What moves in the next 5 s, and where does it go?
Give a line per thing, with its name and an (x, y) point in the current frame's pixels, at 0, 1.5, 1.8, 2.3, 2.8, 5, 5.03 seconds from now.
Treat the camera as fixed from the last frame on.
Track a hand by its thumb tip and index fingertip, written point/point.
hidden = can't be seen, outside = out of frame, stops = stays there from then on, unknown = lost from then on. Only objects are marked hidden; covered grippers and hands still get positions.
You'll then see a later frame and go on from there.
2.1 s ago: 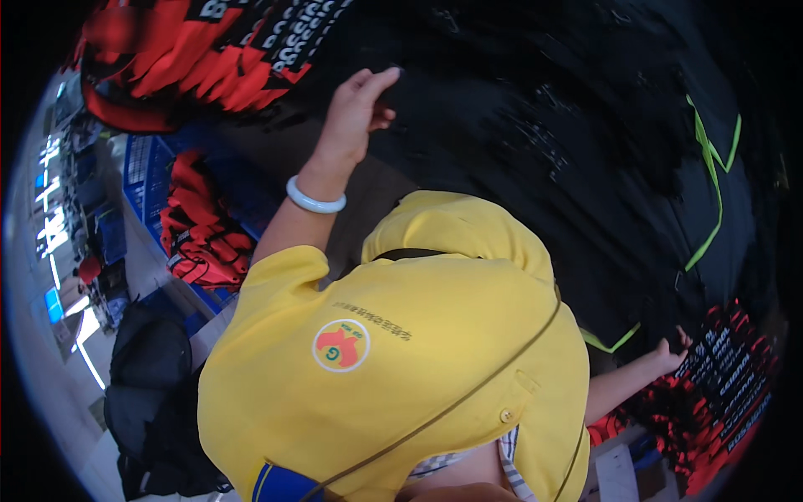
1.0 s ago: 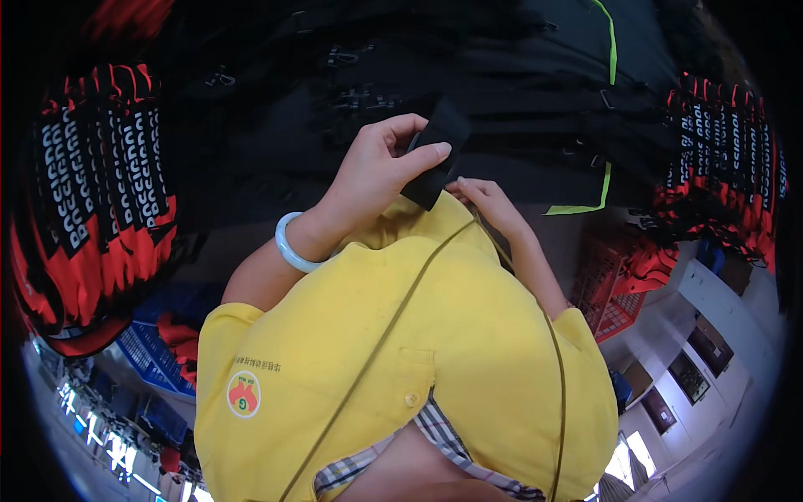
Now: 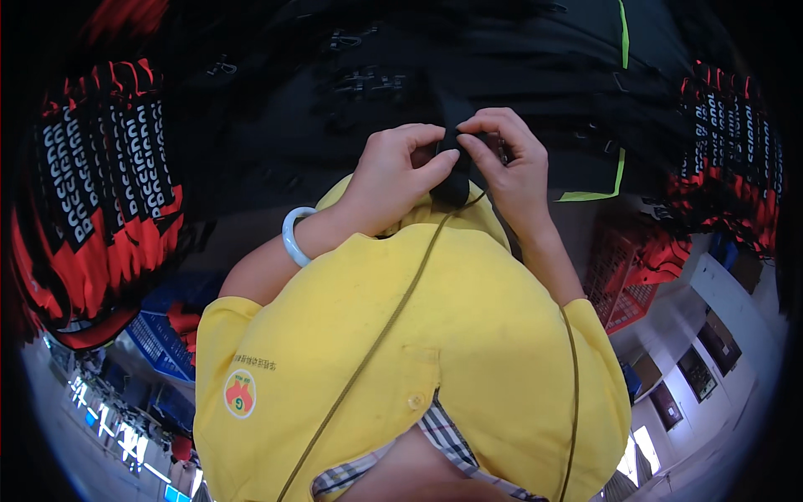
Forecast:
black webbing strap with hooks: (452, 157) (450, 167) (445, 178) (436, 192) (435, 190) (443, 164) (446, 162)
thread snips on a cord: (483, 141) (484, 149) (478, 157) (473, 174) (493, 167) (526, 212) (523, 210)
left hand: (452, 157)/(452, 145) (452, 157)/(450, 137) (444, 167)/(443, 146) (432, 184)/(432, 159) (431, 194)/(431, 164) (430, 178)/(422, 133) (431, 177)/(423, 130)
right hand: (467, 143)/(470, 127) (477, 155)/(497, 144) (470, 166)/(491, 155) (470, 183)/(484, 168) (474, 181)/(490, 167) (534, 189)/(521, 187) (540, 194)/(519, 189)

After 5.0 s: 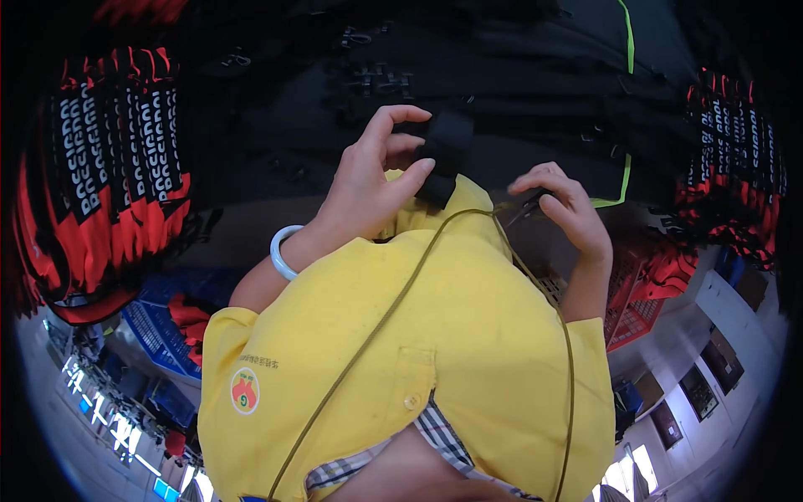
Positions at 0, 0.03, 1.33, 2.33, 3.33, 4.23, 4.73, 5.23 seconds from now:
black webbing strap with hooks: (444, 151) (447, 149) (537, 131) hidden hidden hidden hidden hidden
black webbing strap with hooks: hidden hidden hidden outside (331, 71) (298, 139) (334, 94) (332, 143)
left hand: (431, 164)/(424, 120) (432, 163)/(425, 117) (292, 127)/(309, 118) (310, 35)/(327, 32) (132, 158)/(147, 128) (127, 160)/(143, 141) (112, 192)/(128, 167) (141, 163)/(167, 145)
right hand: (536, 183)/(524, 182) (542, 188)/(522, 184) (732, 189)/(727, 183) outside (483, 45)/(479, 40) (447, 96)/(412, 119) (530, 49)/(502, 57) (506, 58)/(482, 80)

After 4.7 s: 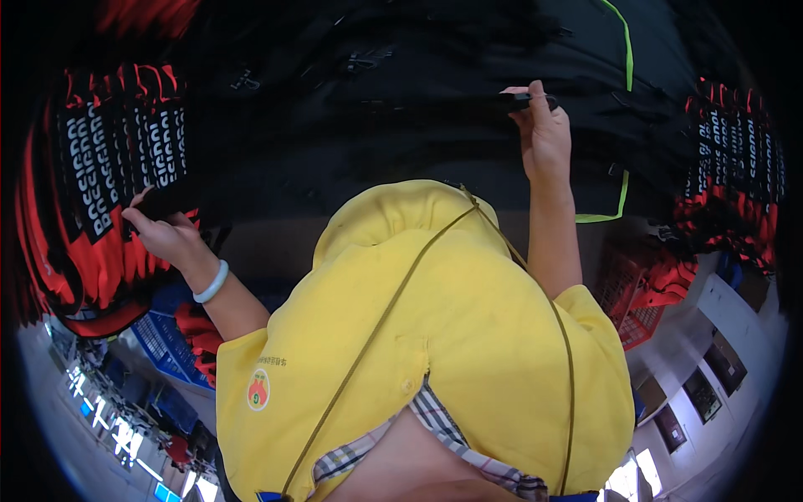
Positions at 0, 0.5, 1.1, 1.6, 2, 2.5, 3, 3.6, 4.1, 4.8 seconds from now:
black webbing strap with hooks: (345, 132) (343, 177) (354, 146) (402, 148) (432, 141) (479, 156) (548, 129) hidden hidden hidden
black webbing strap with hooks: hidden hidden hidden hidden hidden hidden hidden outside (399, 12) (419, 102)
left hand: (124, 217)/(140, 192) (153, 189)/(178, 171) (175, 185)/(192, 171) (210, 156)/(243, 147) (218, 153)/(232, 140) (255, 148)/(261, 130) (361, 101)/(360, 99) (337, 101)/(341, 95) (355, 20)/(386, 29) (233, 124)/(244, 97)
right hand: (532, 83)/(504, 90) (508, 90)/(485, 111) (555, 96)/(519, 97) (610, 125)/(592, 108) (663, 185)/(656, 170) (695, 227)/(694, 228) (740, 179)/(737, 174) outside (450, 21)/(458, 10) (625, 119)/(613, 113)

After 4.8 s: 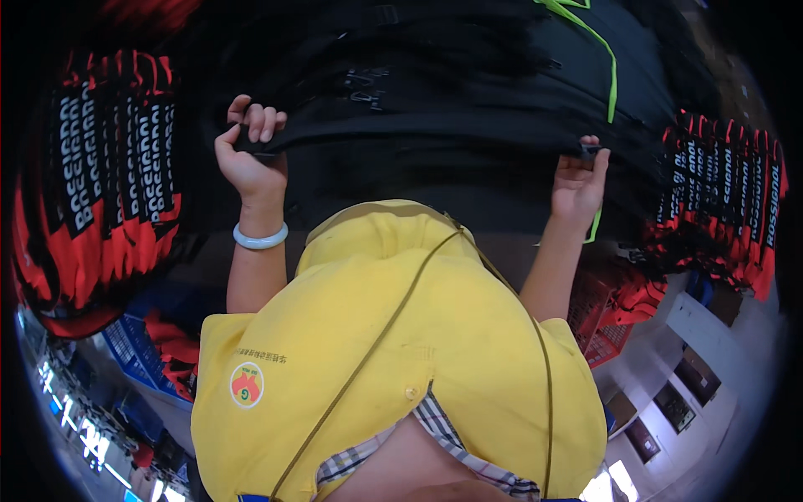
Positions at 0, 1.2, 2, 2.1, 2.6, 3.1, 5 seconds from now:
black webbing strap with hooks: (420, 128) (463, 171) (517, 165) (532, 169) (523, 122) hidden hidden
black webbing strap with hooks: hidden hidden hidden hidden hidden (462, 13) (517, 149)
left hand: (233, 127)/(248, 100) (236, 122)/(244, 105) (290, 126)/(302, 127) (317, 116)/(323, 119) (327, 140)/(321, 138) (370, 112)/(376, 108) (280, 117)/(285, 121)
right hand: (606, 154)/(596, 149) (678, 273)/(668, 251) (712, 217)/(712, 220) (725, 214)/(725, 217) (672, 121)/(682, 131) (476, 21)/(468, 11) (694, 176)/(691, 186)

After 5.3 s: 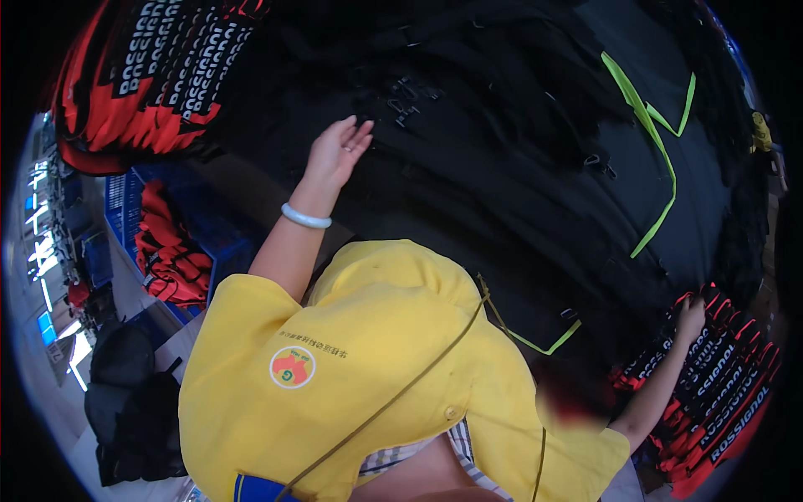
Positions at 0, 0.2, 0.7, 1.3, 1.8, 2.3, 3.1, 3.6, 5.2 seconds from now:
black webbing strap with hooks: hidden hidden (439, 34) (401, 103) (361, 144) (218, 184) (407, 202) (445, 215) hidden
left hand: (355, 120)/(359, 120) (338, 102)/(337, 98) (371, 41)/(384, 49) (256, 130)/(288, 120) (157, 141)/(171, 123) unknown
right hand: (688, 296)/(696, 298) (619, 154)/(616, 149) (492, 22)/(493, 35) (564, 69)/(553, 55) (612, 158)/(592, 134) (328, 246)/(332, 230) (615, 350)/(624, 333) (620, 384)/(619, 378) (517, 100)/(535, 83)

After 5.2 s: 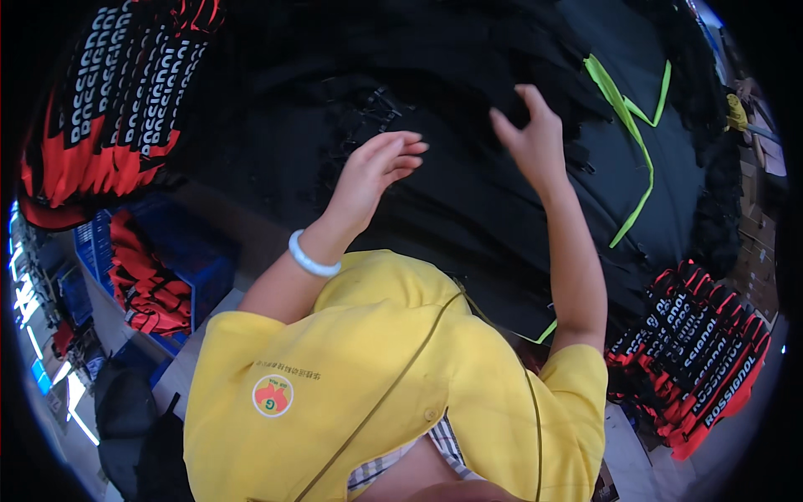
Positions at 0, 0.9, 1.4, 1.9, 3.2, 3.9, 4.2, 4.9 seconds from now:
black webbing strap with hooks: hidden (371, 224) (375, 245) (389, 294) (388, 298) (385, 296) (382, 304) (370, 312)
thread snips on a cord: hidden hidden hidden (454, 325) (497, 322) (446, 316) stops
left hand: (396, 138)/(410, 131) (403, 266)/(412, 223) (391, 279)/(396, 234) (399, 325)/(414, 289) (398, 324)/(402, 292) (401, 324)/(407, 290) (398, 332)/(405, 299) (385, 337)/(393, 308)
right hand: (496, 112)/(513, 92) (456, 297)/(449, 298) (474, 330)/(477, 316) (438, 323)/(464, 318) (515, 304)/(502, 301) (431, 321)/(452, 313) (429, 325)/(450, 317) (428, 323)/(444, 316)

